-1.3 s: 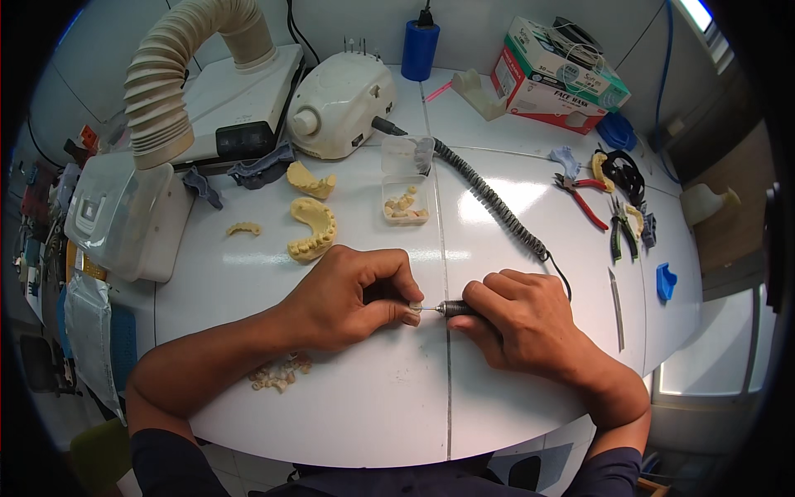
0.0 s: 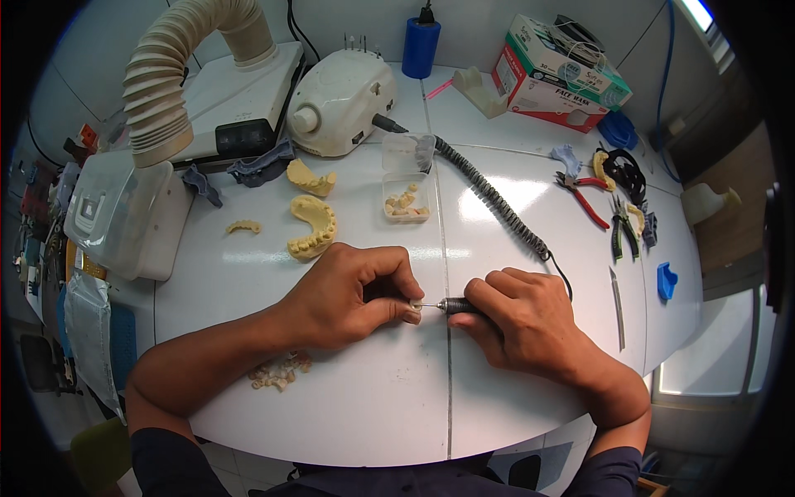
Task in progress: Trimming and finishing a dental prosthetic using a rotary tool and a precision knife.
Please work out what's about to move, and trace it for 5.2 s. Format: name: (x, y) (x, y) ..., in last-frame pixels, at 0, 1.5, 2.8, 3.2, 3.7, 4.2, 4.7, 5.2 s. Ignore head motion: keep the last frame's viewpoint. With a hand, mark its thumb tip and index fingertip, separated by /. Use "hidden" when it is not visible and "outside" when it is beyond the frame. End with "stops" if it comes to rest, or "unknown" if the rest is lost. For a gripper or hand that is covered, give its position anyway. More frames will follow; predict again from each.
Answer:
dark grey rotary handpiece: (462, 306) (463, 302) (463, 305) (463, 301) (466, 297) (467, 289) (460, 292) (454, 294)
small ivory dental crown: (415, 306) (414, 302) (414, 304) (413, 303) (413, 299) (406, 287) (399, 288) (394, 288)
left hand: (407, 314)/(407, 302) (409, 308)/(404, 298) (404, 312)/(406, 301) (407, 308)/(406, 299) (406, 311)/(405, 294) (405, 304)/(399, 282) (397, 300)/(397, 281) (391, 297)/(390, 281)
right hand: (452, 319)/(483, 309) (453, 315)/(484, 306) (454, 316)/(486, 308) (456, 316)/(486, 308) (456, 310)/(486, 304) (460, 299)/(482, 293) (456, 303)/(478, 296) (452, 308)/(471, 296)

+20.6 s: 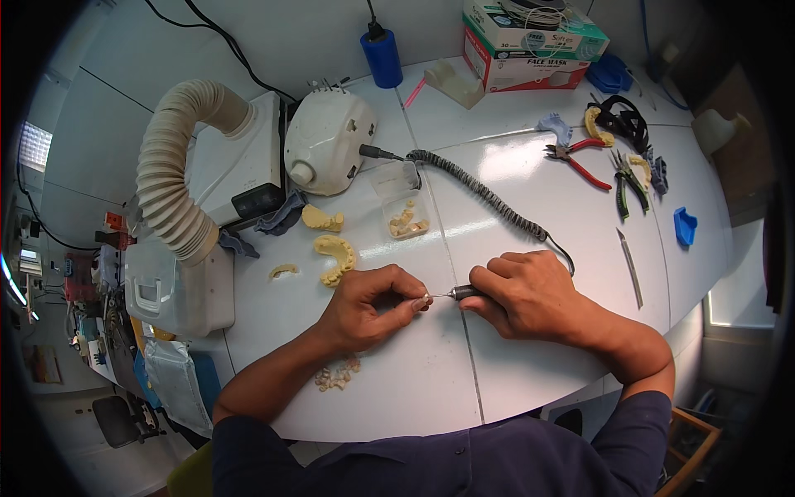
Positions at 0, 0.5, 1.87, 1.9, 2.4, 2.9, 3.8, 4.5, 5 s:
dark grey rotary handpiece: (467, 292) (466, 293) (467, 292) (467, 292) (467, 292) (468, 294) (467, 294) (471, 281) (480, 236)
small ivory dental crown: (427, 298) (427, 300) (429, 299) (429, 299) (427, 300) (427, 301) (425, 299) (425, 299) (421, 277)
left hand: (413, 305)/(418, 300) (412, 306)/(419, 302) (408, 306)/(416, 299) (408, 306)/(417, 299) (412, 307)/(417, 301) (414, 309)/(417, 303) (416, 309)/(415, 302) (415, 306)/(416, 298) (415, 282)/(421, 271)
right hand: (463, 304)/(489, 289) (462, 305)/(488, 290) (462, 306)/(488, 290) (462, 307)/(488, 290) (463, 306)/(488, 289) (462, 306)/(488, 290) (463, 307)/(488, 290) (464, 294)/(491, 281) (472, 245)/(495, 236)

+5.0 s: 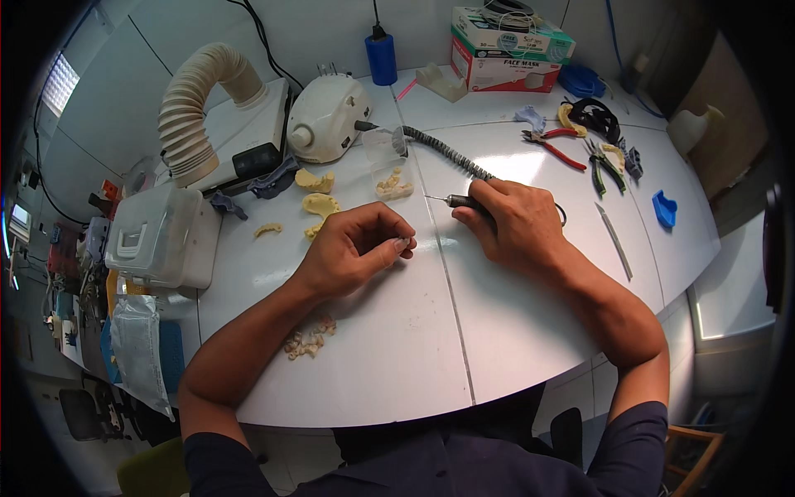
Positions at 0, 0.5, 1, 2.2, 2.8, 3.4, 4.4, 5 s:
dark grey rotary handpiece: (466, 203) (461, 208) (484, 206) (489, 210) stops
small ivory dental crown: (407, 242) (409, 224) (420, 238) (417, 254) (415, 251) (415, 245) (419, 250) (417, 255)
left hand: (402, 246)/(407, 237) (405, 230)/(404, 216) (413, 243)/(412, 232) (410, 255)/(411, 248) (409, 256)/(410, 248) (407, 254)/(406, 238) (407, 261)/(408, 249) (412, 263)/(401, 244)
right hand: (458, 215)/(480, 210) (456, 224)/(456, 196) (454, 241)/(442, 199) (422, 257)/(428, 246) (423, 260)/(425, 252) (422, 256)/(431, 243) (423, 259)/(422, 246) (423, 262)/(415, 248)

